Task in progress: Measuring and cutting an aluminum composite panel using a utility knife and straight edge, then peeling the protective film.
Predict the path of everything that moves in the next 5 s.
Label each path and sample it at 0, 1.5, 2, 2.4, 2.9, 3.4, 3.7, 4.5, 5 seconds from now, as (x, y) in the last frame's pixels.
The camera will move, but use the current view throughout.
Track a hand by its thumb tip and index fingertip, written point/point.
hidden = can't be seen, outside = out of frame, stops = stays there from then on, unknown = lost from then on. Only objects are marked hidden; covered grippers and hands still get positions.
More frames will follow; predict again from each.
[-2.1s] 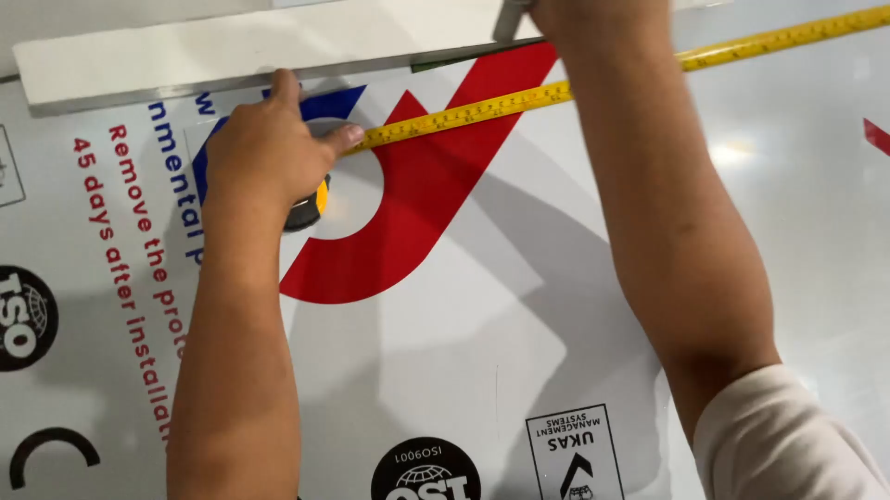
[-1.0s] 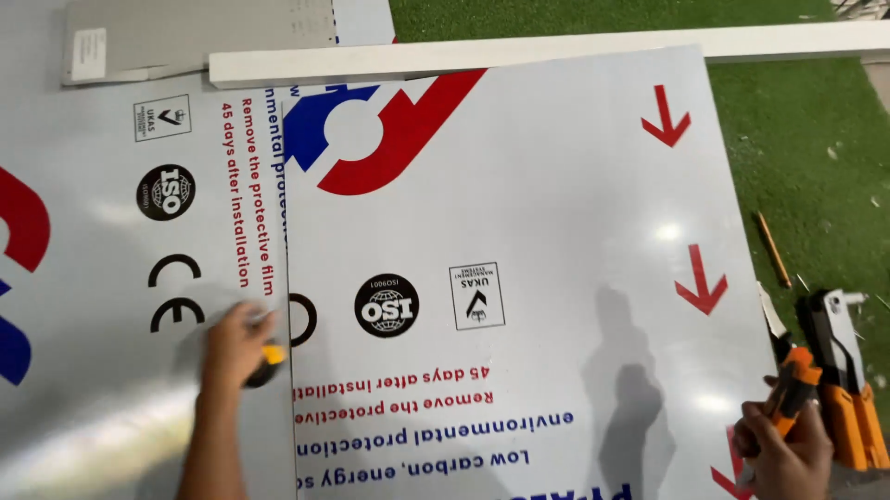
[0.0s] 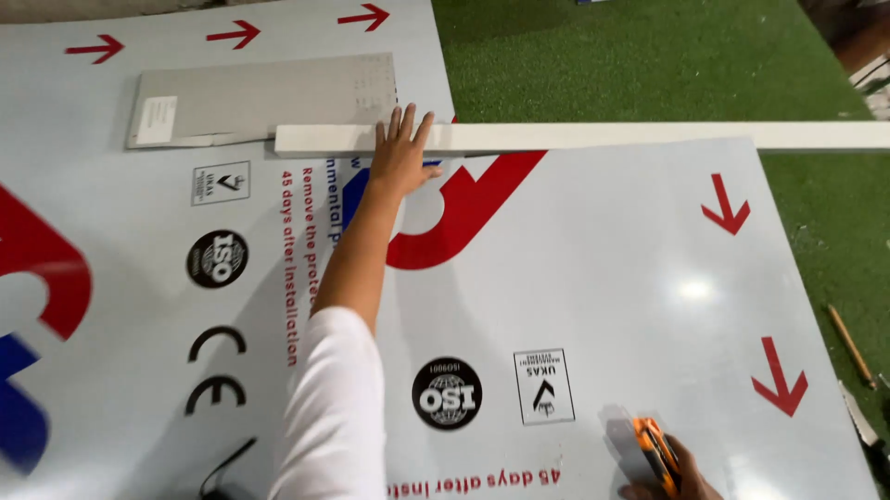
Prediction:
black and yellow tape measure: (217, 496) (217, 496) (217, 496) (217, 496) (217, 496) (161, 463) (81, 462) outside outside
orange and black utility knife: (658, 456) outside outside outside outside outside outside outside outside
long white straight edge bar: (640, 136) hidden (416, 477) outside outside outside stops
right hand: (626, 493)/(660, 427) outside outside outside outside outside outside outside outside

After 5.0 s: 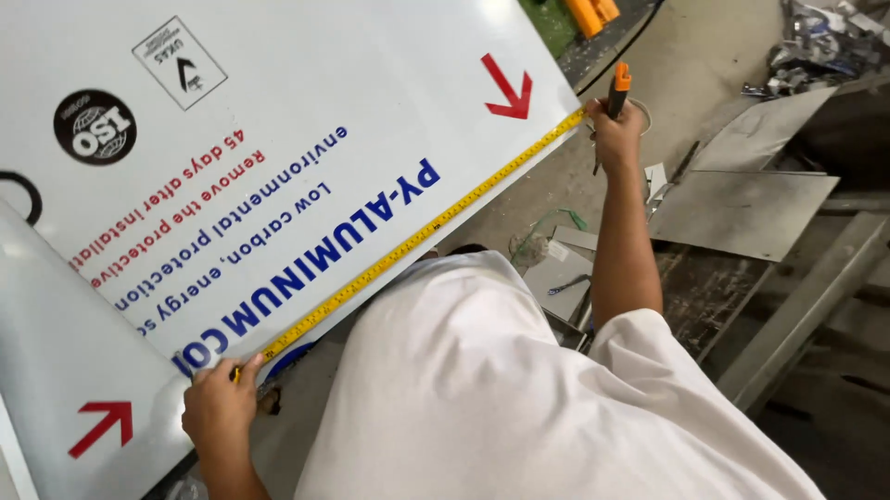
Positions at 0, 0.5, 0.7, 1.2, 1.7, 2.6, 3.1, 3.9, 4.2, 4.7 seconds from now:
black and yellow tape measure: (231, 375) (221, 382) (221, 378) (223, 379) (262, 343) (76, 436) stops
orange and black utility knife: (616, 100) (608, 97) (608, 100) (611, 98) (507, 178) (425, 360) (437, 447) (506, 404) (424, 334) (375, 283)
long white straight edge bar: (11, 465) (11, 465) (11, 465) (11, 465) (11, 465) outside (50, 261) (343, 267) (293, 180) (273, 119)
smaller aluminum composite panel: (264, 118) (264, 118) (264, 118) (264, 118) (264, 118) (264, 118) (264, 118) (264, 118) (272, 55) (269, 76)
left hand: (257, 355)/(241, 367) (259, 357)/(191, 360) (254, 352)/(189, 353) (258, 355)/(197, 351) (300, 334)/(270, 327) (60, 480)/(63, 464) (191, 372)/(173, 371) (457, 443)/(441, 395) (141, 301)/(82, 304) (112, 271)/(122, 283)
right hand: (592, 107)/(591, 111) (580, 96)/(587, 102) (581, 96)/(586, 102) (588, 98)/(590, 102) (504, 188)/(495, 174) (404, 376)/(406, 360) (421, 468)/(421, 452) (489, 437)/(493, 370) (406, 365)/(419, 299) (360, 308)/(377, 247)

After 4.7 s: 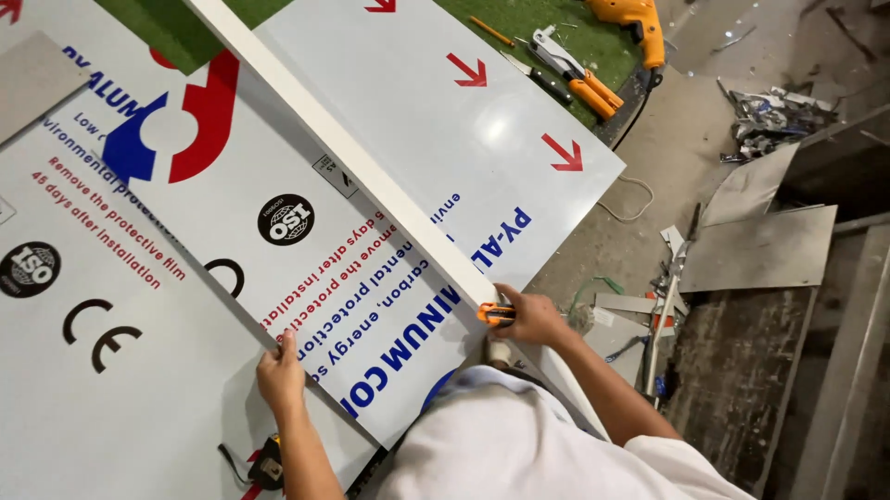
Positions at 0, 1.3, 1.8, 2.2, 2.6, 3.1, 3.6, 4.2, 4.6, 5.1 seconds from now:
orange and black utility knife: (498, 315) (616, 120) (543, 253) (502, 311) (488, 365) (550, 415) (623, 407) (650, 340) (627, 337) (592, 371)
long white straight edge bar: (400, 208) (462, 194) (412, 170) (421, 211) (413, 235) (522, 286) (594, 275) (593, 232) (575, 215) (521, 226)
smaller aluminum composite panel: (382, 187) (398, 172) (408, 152) (389, 173) (384, 186) (398, 249) (408, 239) (447, 214) (437, 183) (380, 166)
left hand: (291, 333)/(288, 349) (287, 330)/(295, 344) (324, 315)/(315, 343) (332, 307)/(285, 296) (329, 315)/(280, 304) (372, 317)/(326, 300) (499, 350)/(488, 298) (367, 326)/(308, 346) (309, 322)/(319, 326) (247, 302)/(254, 317)
right hand: (491, 336)/(493, 287) (601, 141)/(622, 143) (541, 272)/(542, 227) (497, 329)/(507, 285) (482, 384)/(499, 337) (538, 423)/(566, 387) (610, 418)/(638, 387) (631, 354)/(656, 316) (611, 351)/(629, 319) (579, 384)/(596, 342)

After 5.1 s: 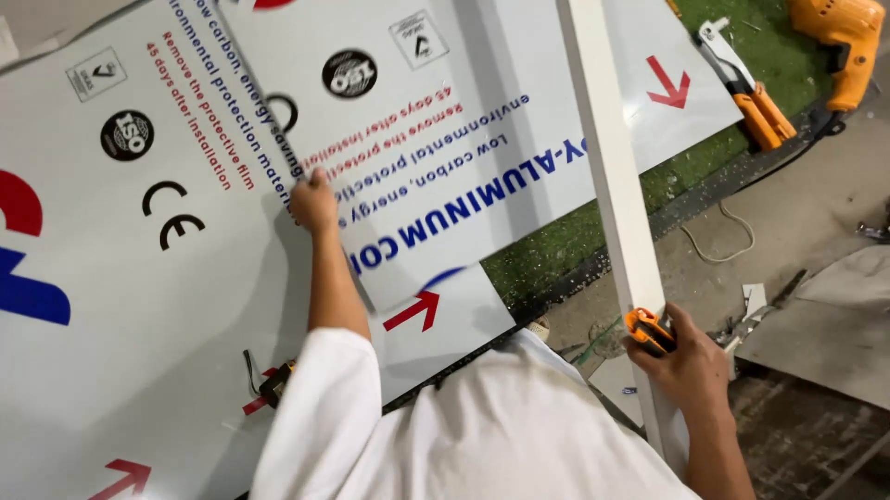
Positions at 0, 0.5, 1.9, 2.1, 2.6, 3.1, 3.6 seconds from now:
orange and black utility knife: (651, 333) (542, 296) (617, 54) stops
long white straight edge bar: (615, 167) (471, 161) (392, 149) (391, 149) (398, 206) (432, 189) (421, 181)
smaller aluminum composite panel: (480, 69) (505, 64) (484, 125) stops
left hand: (318, 170)/(320, 190) (388, 168)/(359, 185) (389, 79)/(348, 57) (384, 79)/(343, 58) (357, 102)/(333, 64) (411, 105)/(369, 57) (413, 113)/(375, 56)
right hand: (630, 345)/(664, 309) (538, 316)/(557, 268) (480, 291)/(470, 227) (478, 291)/(467, 229) (495, 320)/(512, 276) (523, 269)/(551, 236) (526, 264)/(550, 236)

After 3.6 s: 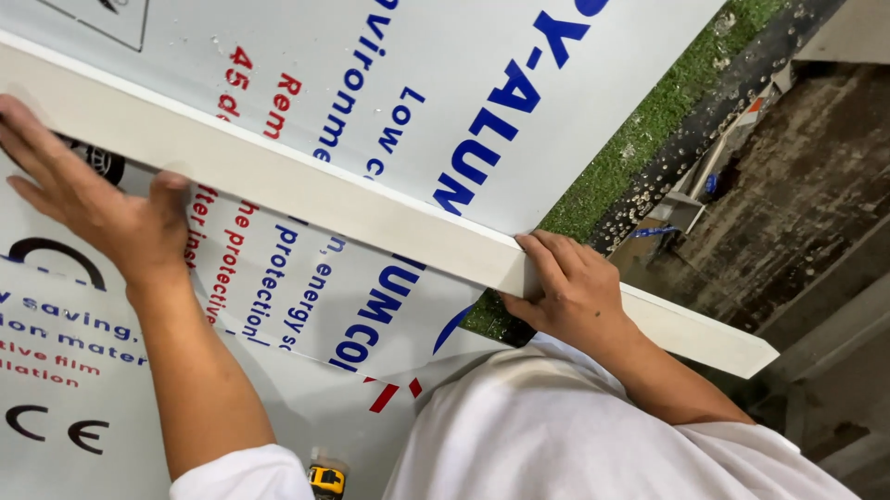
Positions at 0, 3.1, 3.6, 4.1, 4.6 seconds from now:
long white straight edge bar: (299, 187) (157, 97) (164, 99) (217, 121) (256, 156)
left hand: (185, 185)/(9, 111) outside outside outside outside/(1, 20)

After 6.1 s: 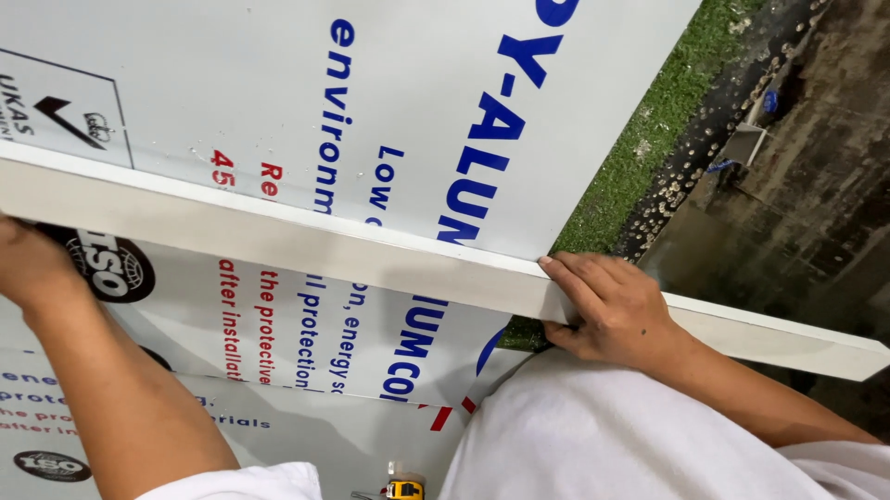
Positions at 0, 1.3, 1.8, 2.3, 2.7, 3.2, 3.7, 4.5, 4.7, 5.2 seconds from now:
orange and black utility knife: outside outside outside outside outside outside (228, 100) (341, 207) (457, 241) (609, 280)
long white straight edge bar: (264, 233) (209, 206) (216, 220) (262, 229) (264, 221) (267, 225) (303, 220) (332, 230) (326, 228) (334, 230)
right hand: (549, 310)/(546, 262) (562, 299)/(571, 233) (553, 314)/(558, 256) (544, 311)/(544, 260) (549, 277)/(544, 207) outside (274, 123)/(120, 42) (383, 237)/(288, 203) (502, 270)/(398, 242) (644, 304)/(550, 274)

